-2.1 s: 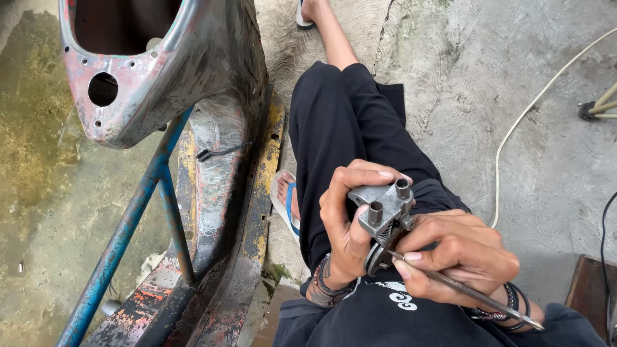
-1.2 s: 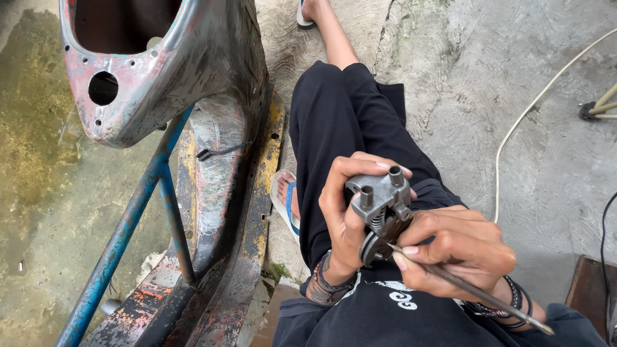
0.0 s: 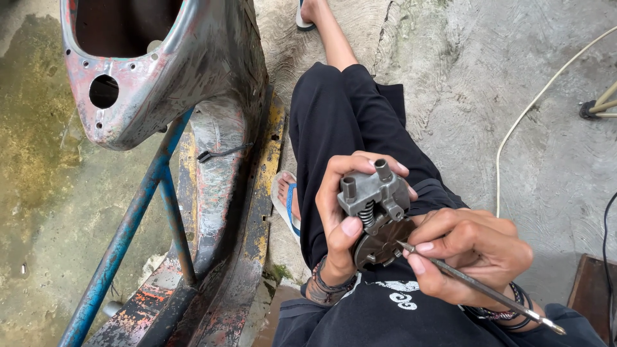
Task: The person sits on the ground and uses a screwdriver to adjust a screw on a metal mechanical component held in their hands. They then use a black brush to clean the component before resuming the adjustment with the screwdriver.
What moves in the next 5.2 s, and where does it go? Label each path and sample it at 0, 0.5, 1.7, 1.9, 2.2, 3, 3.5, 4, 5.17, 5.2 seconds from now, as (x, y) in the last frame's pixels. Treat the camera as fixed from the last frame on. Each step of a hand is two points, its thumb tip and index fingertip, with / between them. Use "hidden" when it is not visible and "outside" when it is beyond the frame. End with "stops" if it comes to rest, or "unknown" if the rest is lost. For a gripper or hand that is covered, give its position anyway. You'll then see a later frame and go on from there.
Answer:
grey metal mechanical component with spring: (378, 214) (370, 220) (371, 220) (370, 224) (370, 224) (370, 225) (371, 228) (370, 226) stops
thin metal screwdriver shaft: (480, 287) (468, 281) (474, 283) (475, 290) (474, 285) (476, 289) (480, 288) (471, 279) (463, 276) (463, 278)
left hand: (358, 219)/(374, 174) (350, 226)/(365, 181) (350, 225)/(368, 181) (348, 230)/(367, 187) (350, 228)/(367, 185) (351, 229)/(368, 188) (351, 232)/(368, 189) (353, 231)/(366, 186) stops
right hand: (406, 252)/(426, 253) (395, 251)/(416, 251) (392, 248)/(427, 260) (388, 257)/(426, 263) (388, 249)/(428, 260) (389, 255)/(425, 263) (391, 257)/(429, 262) (399, 244)/(432, 257) stops

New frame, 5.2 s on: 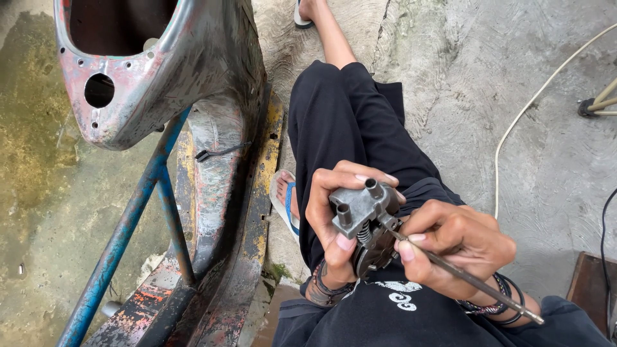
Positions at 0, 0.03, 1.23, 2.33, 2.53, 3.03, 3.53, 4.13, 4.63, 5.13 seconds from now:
right hand: (397, 240)/(431, 253) (397, 240)/(431, 254) (386, 246)/(424, 257) (391, 242)/(426, 251) (387, 248)/(428, 262) (389, 247)/(430, 261) (396, 238)/(423, 248) (396, 238)/(423, 250) (394, 243)/(426, 252) (398, 236)/(424, 246)

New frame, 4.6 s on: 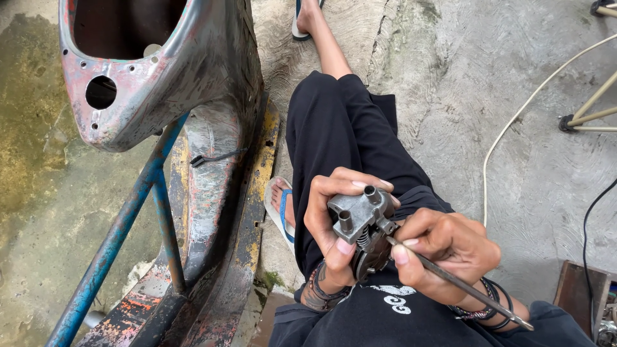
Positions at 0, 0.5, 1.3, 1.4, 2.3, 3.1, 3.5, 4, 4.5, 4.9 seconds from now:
grey metal mechanical component with spring: (363, 231) (364, 229) (365, 206) (368, 200) (403, 171) (406, 107) outside (286, 28) (257, 15) (255, 10)
thin metal screwdriver shaft: (459, 282) (457, 278) (480, 268) (490, 261) (542, 191) (511, 139) (481, 3) (360, 29) (330, 37) (334, 37)
left hand: (352, 236)/(361, 191) (352, 235)/(360, 192) (331, 194)/(365, 173) (336, 186)/(368, 166) (385, 168)/(388, 132) (396, 95)/(389, 78) outside (268, 15)/(283, 18) outside/(265, 14) outside/(265, 14)
right hand: (392, 246)/(423, 256) (396, 240)/(420, 249) (414, 248)/(435, 250) (429, 237)/(449, 242) (502, 155)/(514, 154) (466, 120)/(479, 110) outside (330, 37)/(341, 35) (308, 40)/(328, 43) (311, 41)/(334, 43)

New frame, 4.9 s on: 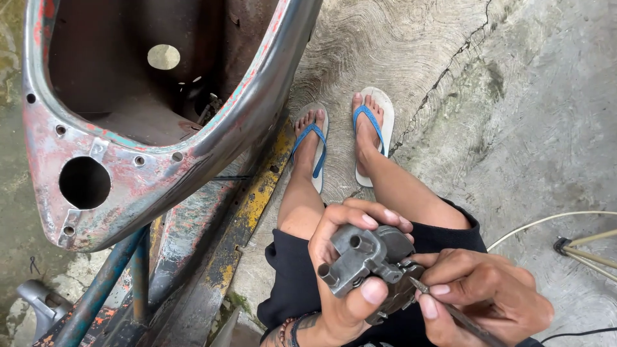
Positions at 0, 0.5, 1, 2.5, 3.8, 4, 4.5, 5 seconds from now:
grey metal mechanical component with spring: (374, 270) (380, 268) (384, 263) (381, 263) stops
left hand: (378, 286)/(372, 228) (389, 276)/(378, 229) (393, 270)/(381, 227) (388, 270)/(380, 226) (377, 263)/(373, 222) (381, 263)/(377, 224) (382, 260)/(379, 220) (386, 260)/(381, 222)
right hand: (423, 296)/(449, 302) (426, 291)/(457, 304) (424, 284)/(460, 305) (421, 278)/(451, 308) (405, 296)/(443, 312) (410, 294)/(444, 309) (411, 297)/(444, 309) (412, 299)/(441, 306)

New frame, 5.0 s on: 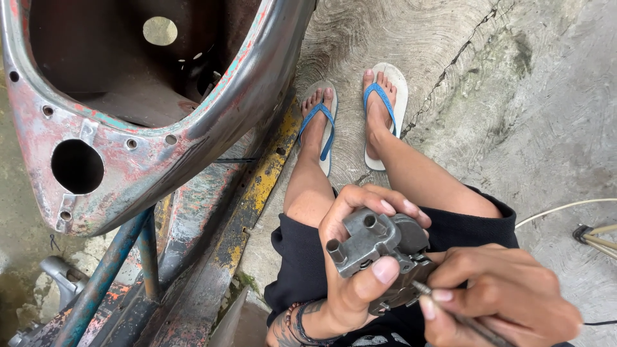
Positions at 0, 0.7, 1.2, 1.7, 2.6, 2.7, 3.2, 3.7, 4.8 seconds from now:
thin metal screwdriver shaft: (465, 319) (471, 316) (460, 322) (468, 317) (475, 316) (466, 321) (468, 319) (477, 316) (477, 316)
left hand: (391, 262)/(387, 216) (395, 263)/(391, 214) (390, 267)/(385, 218) (394, 271)/(389, 218) (397, 265)/(391, 217) (395, 266)/(388, 217) (396, 266)/(389, 216) (401, 270)/(394, 220) (403, 268)/(391, 219)
right hand: (419, 300)/(451, 307) (424, 285)/(464, 306) (417, 303)/(455, 316) (429, 289)/(454, 306) (425, 287)/(482, 314) (419, 300)/(455, 311) (418, 294)/(453, 310) (432, 287)/(469, 304) (427, 286)/(468, 305)

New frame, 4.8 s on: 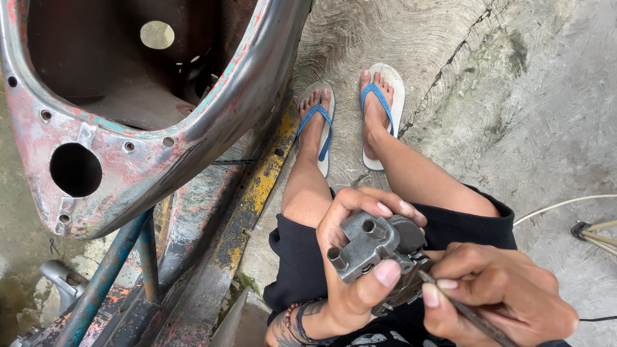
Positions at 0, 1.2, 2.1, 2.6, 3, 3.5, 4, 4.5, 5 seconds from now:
grey metal mechanical component with spring: (381, 260) (405, 248) outside outside (77, 206) (43, 188) (26, 188) (1, 189) (27, 171)
thin metal screwdriver shaft: (469, 311) (605, 326) (552, 302) (525, 301) (264, 187) (193, 176) (171, 198) (173, 191) (181, 189)
left hand: (393, 264)/(383, 217) (389, 219)/(416, 186) outside/(446, 328) outside outside/(52, 134) outside/(43, 135) outside/(30, 138) outside/(23, 144) outside/(43, 122)
right hand: (420, 282)/(460, 300) (558, 242)/(578, 235) (499, 266)/(501, 239) (432, 257)/(435, 229) (184, 190)/(178, 170) (145, 177)/(153, 169) (128, 192)/(139, 181) (130, 183)/(156, 177) (139, 182)/(161, 175)

